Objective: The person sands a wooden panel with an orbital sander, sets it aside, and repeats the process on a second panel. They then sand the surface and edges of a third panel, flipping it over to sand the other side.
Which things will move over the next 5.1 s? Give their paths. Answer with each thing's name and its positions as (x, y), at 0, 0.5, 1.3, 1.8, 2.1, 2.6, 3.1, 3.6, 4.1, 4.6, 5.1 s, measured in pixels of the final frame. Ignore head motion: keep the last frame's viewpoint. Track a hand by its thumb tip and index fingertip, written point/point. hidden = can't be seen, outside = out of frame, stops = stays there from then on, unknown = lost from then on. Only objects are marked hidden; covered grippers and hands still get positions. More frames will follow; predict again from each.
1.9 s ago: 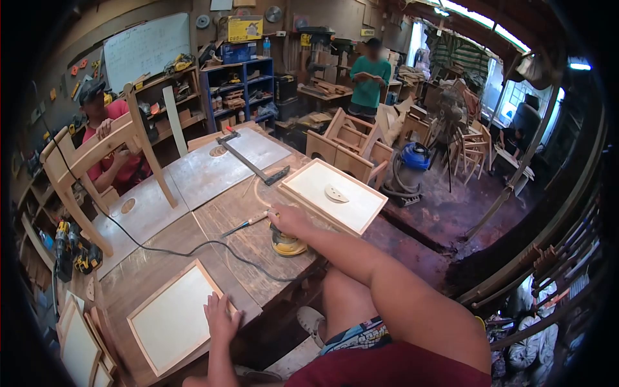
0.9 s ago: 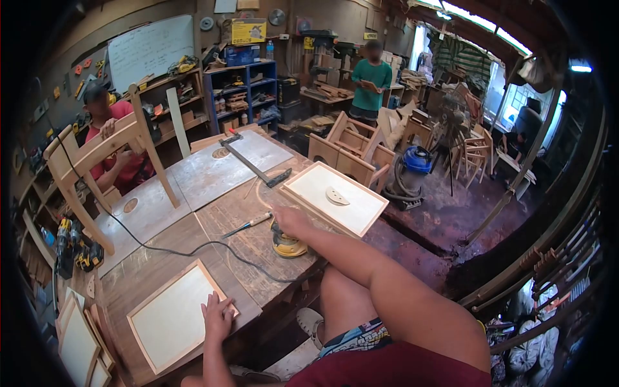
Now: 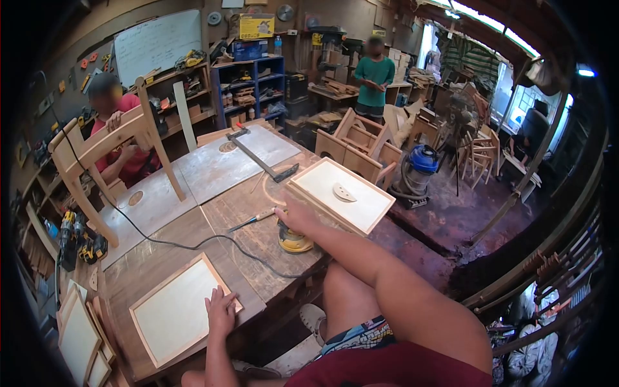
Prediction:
right hand: (277, 209)/(284, 190) (273, 209)/(280, 193) (276, 210)/(284, 192) (276, 210)/(284, 195) (275, 211)/(284, 196) (274, 210)/(283, 197) (276, 208)/(285, 191) (275, 209)/(284, 200) stops

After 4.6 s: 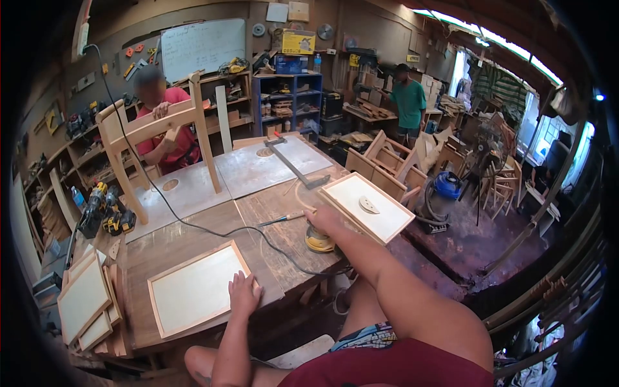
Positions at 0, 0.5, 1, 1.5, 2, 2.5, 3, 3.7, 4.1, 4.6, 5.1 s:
yellow and black orbital sander: (320, 239) (318, 238) (320, 235) (308, 236) (256, 281) (250, 277) stops
right hand: (306, 210)/(316, 206) (303, 213)/(313, 204) (311, 230)/(308, 209) (302, 228)/(295, 211) (253, 279)/(238, 263) (243, 274)/(232, 257) (236, 275)/(229, 258) (245, 277)/(224, 255) (244, 276)/(221, 253) (240, 277)/(230, 256) (242, 273)/(230, 255)

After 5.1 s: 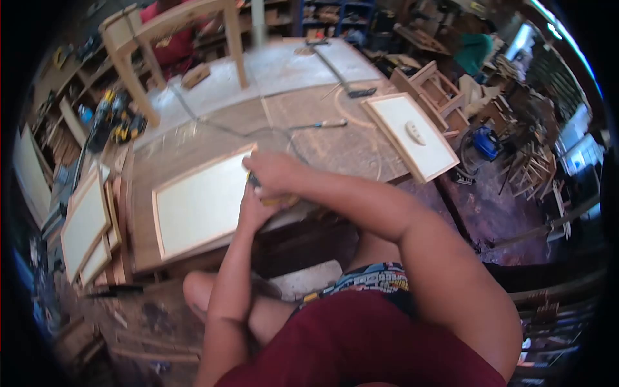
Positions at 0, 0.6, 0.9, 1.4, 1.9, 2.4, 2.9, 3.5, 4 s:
yellow and black orbital sander: (271, 192) (275, 187) (275, 190) (273, 200) (281, 198) (281, 203) (278, 207) (277, 203) (277, 193)
white panel with wooden frame: (206, 203) (206, 203) (206, 203) (206, 203) (206, 203) (215, 195) stops
left hand: (285, 202)/(261, 172) (273, 192)/(254, 169) (262, 192)/(251, 169) (266, 202)/(250, 172) (256, 199)/(244, 169) (254, 232)/(236, 192) (259, 226)/(235, 187) (261, 224)/(237, 186) (263, 224)/(236, 186)
right hand: (261, 187)/(250, 164) (261, 180)/(253, 159) (261, 186)/(250, 164) (260, 193)/(246, 171) (268, 192)/(255, 170) (267, 194)/(254, 175) (265, 197)/(251, 178) (264, 192)/(251, 173) (263, 186)/(254, 166)

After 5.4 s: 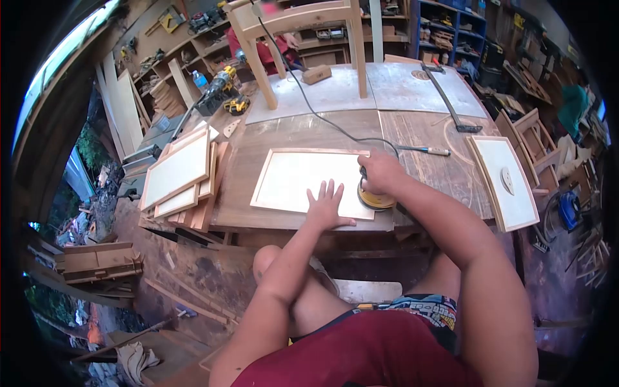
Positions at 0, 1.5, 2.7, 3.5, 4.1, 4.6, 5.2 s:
yellow and black orbital sander: (375, 193) (377, 182) (386, 185) (380, 189) stops
right hand: (367, 182)/(364, 163) (368, 167)/(365, 147) (379, 172)/(376, 149) (371, 175)/(367, 154) stops

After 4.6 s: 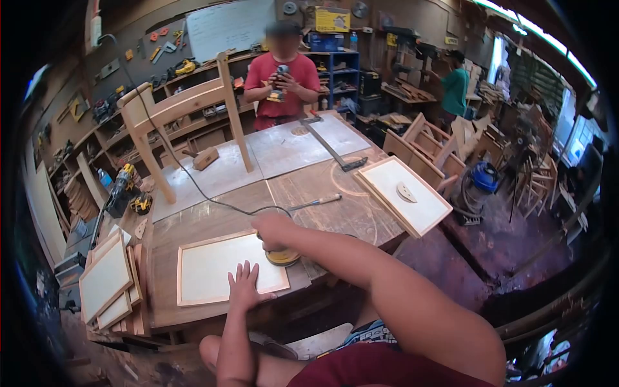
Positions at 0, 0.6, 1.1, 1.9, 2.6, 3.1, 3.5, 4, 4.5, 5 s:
yellow and black orbital sander: (281, 253) (281, 252) (267, 246) (266, 244) (263, 251) (266, 248) (265, 252) (270, 258) stops
white panel with wooden frame: (230, 268) (230, 269) (219, 269) stops
left hand: (275, 296)/(254, 263) (271, 295)/(257, 288) (263, 288)/(248, 283) (262, 277)/(247, 273) (267, 276)/(245, 252) (279, 256)/(253, 237) (273, 265)/(253, 241) (268, 288)/(241, 256) stops
right hand: (268, 243)/(260, 227) (268, 242)/(262, 227) (254, 240)/(246, 221) (250, 236)/(246, 220) (245, 247)/(242, 226) (251, 251)/(242, 229) (248, 245)/(245, 226) (255, 249)/(249, 231) (259, 256)/(251, 240) (257, 254)/(249, 239)

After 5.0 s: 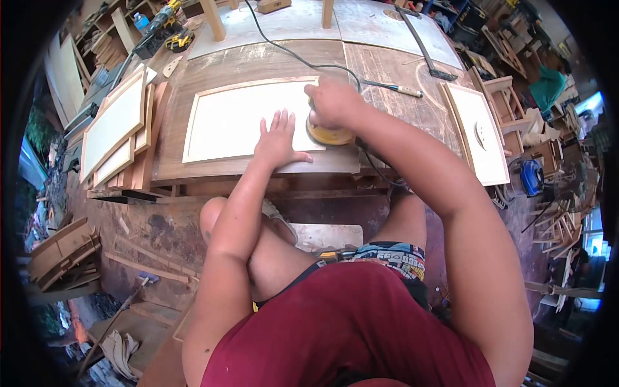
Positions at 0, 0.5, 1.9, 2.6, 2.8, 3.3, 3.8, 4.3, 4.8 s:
yellow and black orbital sander: (330, 128) (326, 134) (309, 77) (317, 79) (322, 86) (317, 124) (333, 103) (335, 97) (340, 96)
white panel with wooden frame: (252, 120) (252, 120) (251, 121) (251, 122) (251, 122) (260, 125) (263, 124) (265, 121) hidden
left hand: (309, 159)/(290, 111) (308, 162)/(290, 112) (315, 146)/(286, 110) unknown
right hand: (317, 114)/(312, 93) (311, 117)/(307, 98) (297, 63)/(293, 49) (304, 65)/(302, 49) (310, 72)/(309, 56) (302, 110)/(302, 91) (320, 85)/(320, 66) (322, 75)/(322, 55) (331, 76)/(329, 55)

